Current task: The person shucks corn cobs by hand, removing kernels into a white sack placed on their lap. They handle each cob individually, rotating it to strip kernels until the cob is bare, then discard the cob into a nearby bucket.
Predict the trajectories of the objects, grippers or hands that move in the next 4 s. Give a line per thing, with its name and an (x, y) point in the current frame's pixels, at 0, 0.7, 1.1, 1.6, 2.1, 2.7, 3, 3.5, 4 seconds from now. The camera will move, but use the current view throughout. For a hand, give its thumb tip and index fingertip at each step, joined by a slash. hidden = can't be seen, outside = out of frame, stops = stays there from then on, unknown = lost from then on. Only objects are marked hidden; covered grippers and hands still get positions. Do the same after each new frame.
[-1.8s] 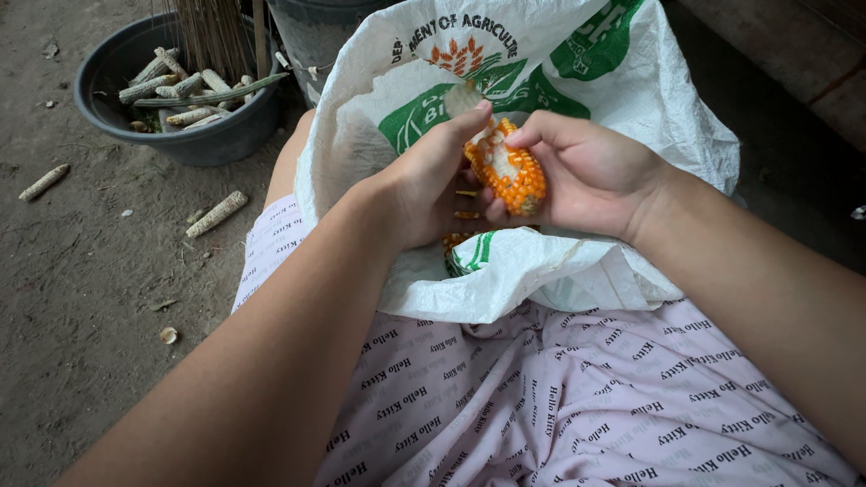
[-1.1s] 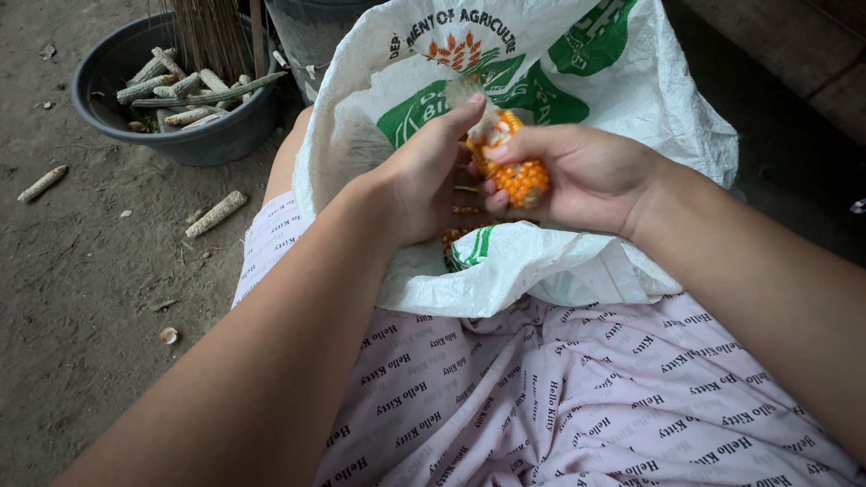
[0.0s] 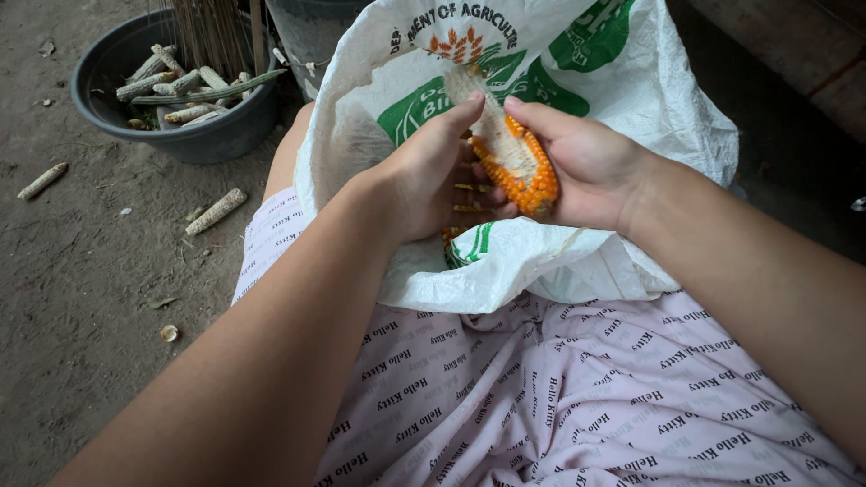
right hand: (507, 98)/(464, 137) (506, 108)/(469, 143) (515, 116)/(459, 140) (480, 152)/(464, 146) (485, 122)/(472, 140) (489, 143)/(459, 134) (511, 125)/(450, 140) (507, 139)/(457, 138) (478, 154)/(462, 154)

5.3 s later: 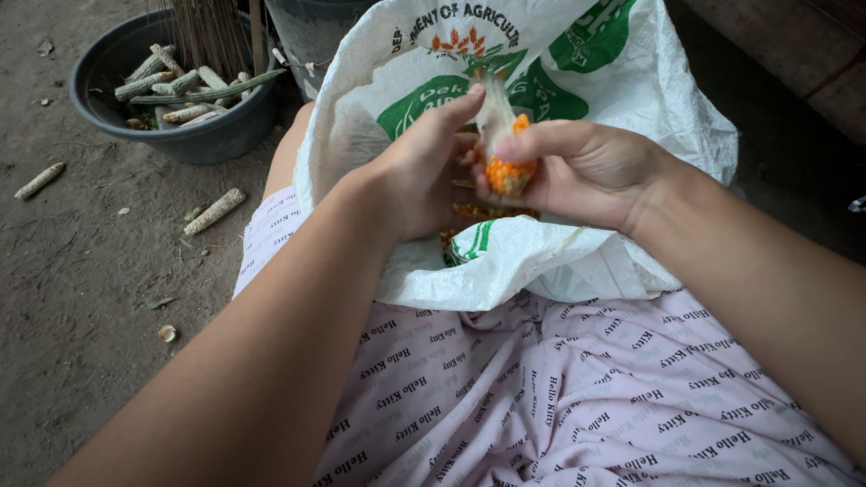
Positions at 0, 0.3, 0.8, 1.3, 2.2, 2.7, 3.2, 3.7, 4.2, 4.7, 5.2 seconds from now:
right hand: (512, 147)/(476, 136) (496, 108)/(483, 127) (506, 113)/(497, 127) (498, 133)/(491, 136) (518, 139)/(466, 139) (514, 128)/(464, 135) (490, 102)/(455, 137) (497, 111)/(457, 140) (477, 126)/(461, 150) (486, 154)/(460, 153) (501, 164)/(472, 155)

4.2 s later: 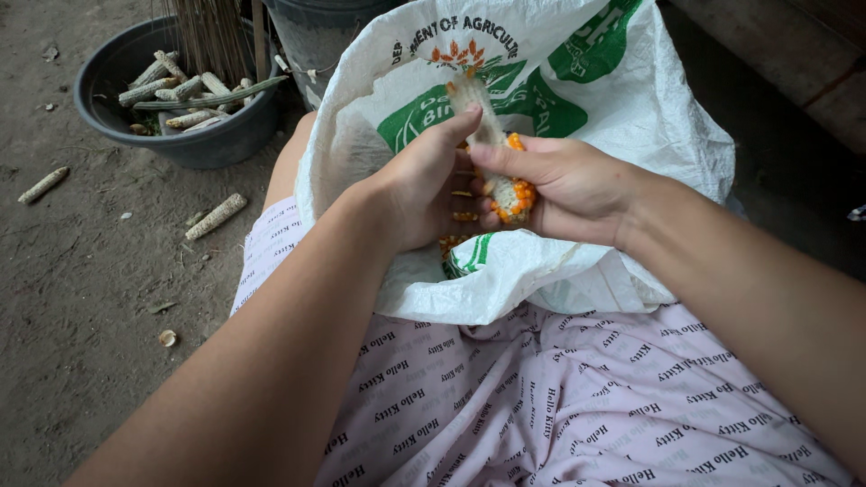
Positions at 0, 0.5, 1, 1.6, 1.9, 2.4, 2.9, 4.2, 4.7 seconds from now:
left hand: (475, 105)/(492, 171) (473, 106)/(496, 170) (472, 106)/(503, 169) (462, 104)/(502, 164) (465, 101)/(507, 160) (468, 102)/(507, 167) (470, 111)/(499, 168) (479, 110)/(510, 178) (469, 104)/(503, 172)
right hand: (475, 136)/(459, 159) (484, 164)/(459, 161) (499, 174)/(470, 164) (507, 171)/(513, 169) (516, 177)/(478, 139) (491, 147)/(479, 146) (490, 147)/(468, 160) (478, 154)/(466, 156) (486, 164)/(464, 160)

